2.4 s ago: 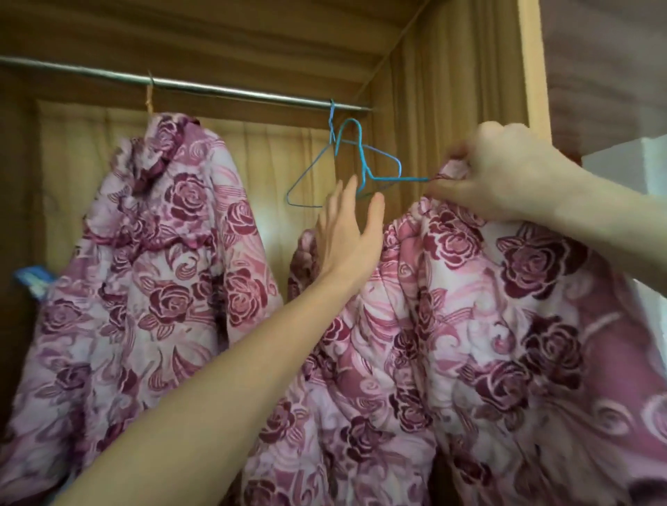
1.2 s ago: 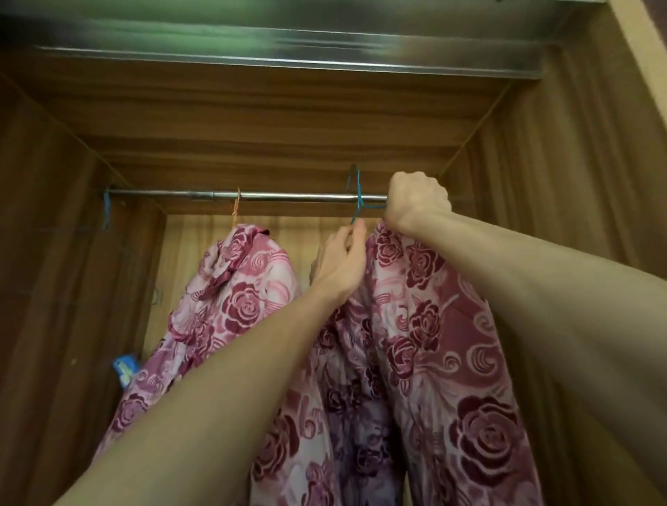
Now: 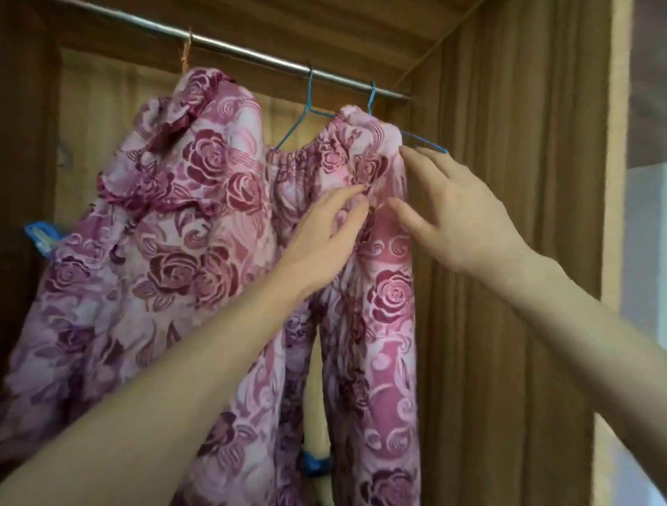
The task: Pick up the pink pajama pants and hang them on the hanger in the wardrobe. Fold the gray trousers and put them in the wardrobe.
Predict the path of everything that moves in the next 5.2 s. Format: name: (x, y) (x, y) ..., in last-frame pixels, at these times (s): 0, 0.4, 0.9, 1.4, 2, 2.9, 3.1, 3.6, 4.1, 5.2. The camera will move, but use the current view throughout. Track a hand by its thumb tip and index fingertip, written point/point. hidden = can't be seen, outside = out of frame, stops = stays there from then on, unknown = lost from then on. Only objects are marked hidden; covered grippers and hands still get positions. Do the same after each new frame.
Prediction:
left hand: (363, 202)/(365, 186) (419, 437)/(407, 377) outside outside outside outside unknown
right hand: (394, 203)/(410, 151) (509, 475)/(546, 396) outside outside unknown

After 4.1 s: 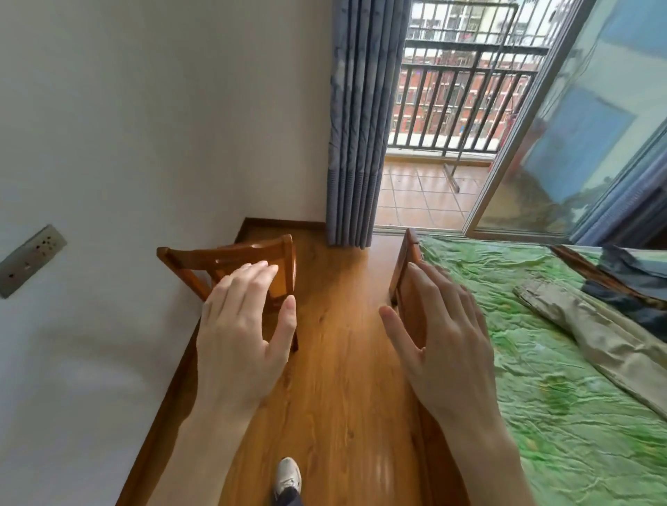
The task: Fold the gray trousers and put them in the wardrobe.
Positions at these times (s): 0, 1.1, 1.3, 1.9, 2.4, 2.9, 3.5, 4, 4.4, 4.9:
left hand: (291, 300)/(275, 272) (364, 119)/(360, 115) (385, 99)/(382, 95) (418, 76)/(419, 69) (442, 75)/(446, 69) (483, 77)/(489, 74) (551, 89)/(559, 89) (626, 97)/(636, 97) (654, 126)/(664, 130) (663, 183)/outside
right hand: (387, 307)/(412, 268) (404, 125)/(424, 117) (421, 111)/(441, 103) (439, 86)/(457, 84) (457, 76)/(474, 78) (495, 83)/(512, 84) (558, 102)/(578, 101) (627, 109)/(648, 111) (643, 136)/(662, 141) (651, 187)/(663, 199)

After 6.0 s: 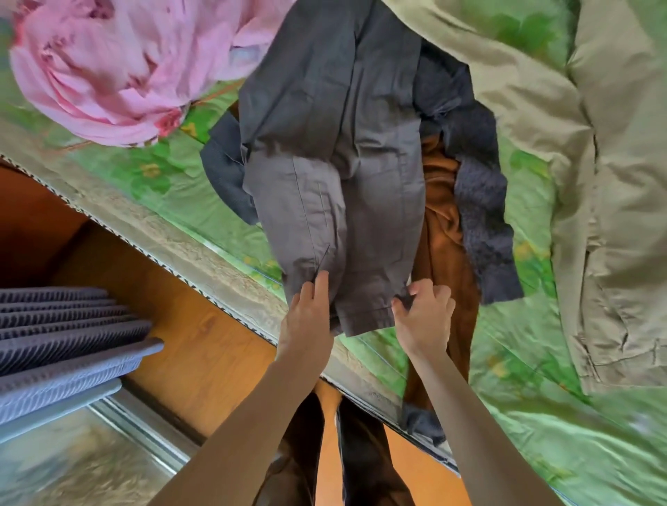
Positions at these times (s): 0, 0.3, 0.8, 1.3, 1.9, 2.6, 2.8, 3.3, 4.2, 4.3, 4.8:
gray trousers: (339, 167) (349, 158) (509, 114) outside hidden hidden hidden hidden hidden hidden hidden
left hand: (324, 322)/(323, 272) (303, 304)/(296, 286) (274, 239)/(286, 190) unknown
right hand: (397, 299)/(409, 292) (436, 293)/(451, 294) outside unknown

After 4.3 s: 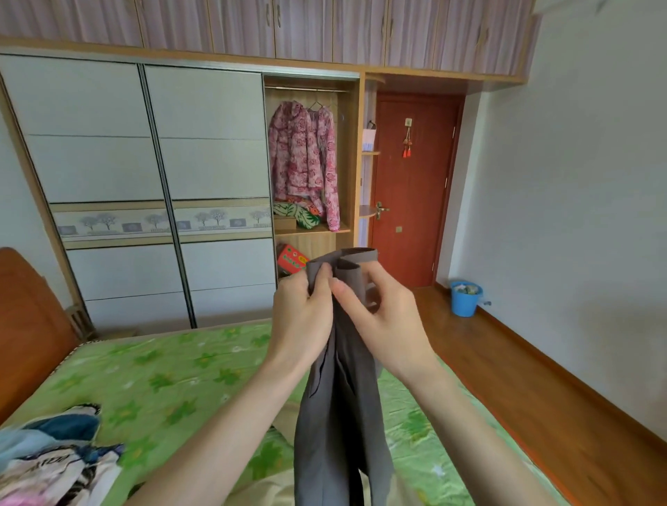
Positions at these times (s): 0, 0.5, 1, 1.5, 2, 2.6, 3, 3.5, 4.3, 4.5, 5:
gray trousers: (342, 386) (342, 404) (408, 387) (481, 328) (550, 275) (560, 284) (452, 291) (428, 235) (449, 420) (451, 442) (441, 482)
left hand: (322, 263)/(334, 284) (358, 282)/(371, 280) (383, 270)/(390, 269) (445, 220)/(453, 224) (490, 162)/(487, 163) (500, 215)/(494, 224) (419, 200)/(407, 203) (410, 178)/(397, 181) (455, 485)/(443, 490) outside outside
right hand: (340, 280)/(346, 287) (385, 286)/(362, 263) (449, 285)/(445, 256) (512, 239)/(508, 239) (568, 157)/(555, 157) (568, 214)/(541, 222) (457, 199)/(461, 196) (448, 178)/(451, 175) (507, 490)/(496, 484) outside outside

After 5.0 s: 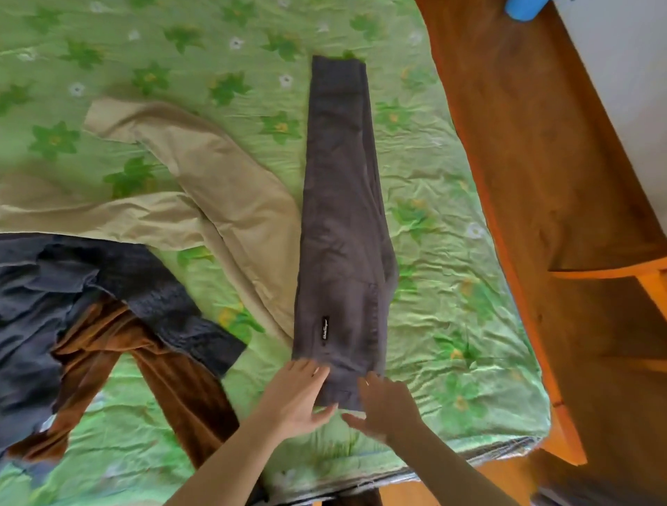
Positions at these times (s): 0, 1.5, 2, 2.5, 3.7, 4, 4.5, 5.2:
gray trousers: (342, 240) (345, 272) (352, 271) (350, 262) (354, 255) (351, 257) (369, 285) (359, 263)
left hand: (334, 397)/(324, 370) (310, 369)/(327, 337) (327, 347)/(307, 368) (321, 314)/(312, 327) (333, 357)/(332, 310) (337, 354)/(335, 312) (361, 370)/(363, 348) (335, 305)/(335, 300)
right hand: (349, 405)/(362, 387) (390, 374)/(365, 340) (406, 361)/(404, 354) (402, 312)/(399, 314) (384, 361)/(386, 316) (390, 353)/(382, 323) (413, 394)/(413, 346) (411, 293)/(408, 291)

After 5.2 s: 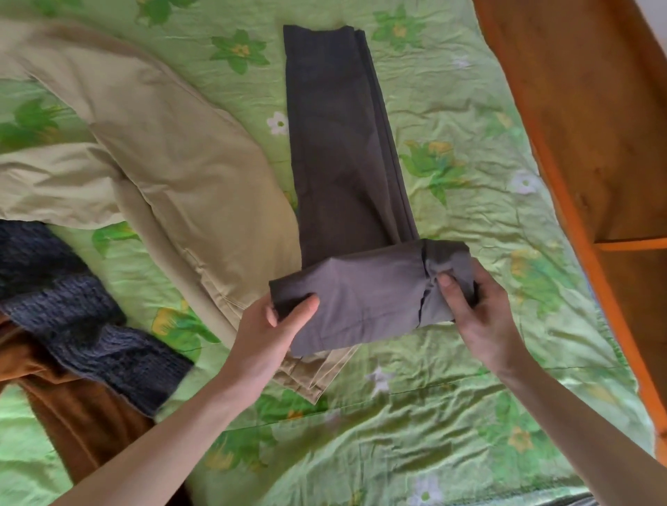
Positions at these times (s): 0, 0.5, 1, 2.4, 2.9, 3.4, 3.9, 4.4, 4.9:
gray trousers: (354, 230) (357, 220) (358, 216) (373, 261) (380, 261) (379, 237) (379, 231) (374, 228) (373, 235)
left hand: (316, 300)/(317, 291) (316, 264)/(309, 271) (313, 273)/(304, 274) (353, 372)/(350, 348) (339, 330)/(344, 306) (332, 268)/(320, 248) (321, 243)/(305, 243) (348, 264)/(345, 226) (345, 332)/(343, 263)
right hand: (441, 275)/(435, 272) (429, 250)/(423, 264) (420, 263)/(444, 236) (457, 392)/(440, 332) (471, 349)/(482, 298) (449, 245)/(433, 250) (444, 243)/(449, 235) (399, 277)/(408, 240) (414, 327)/(409, 262)

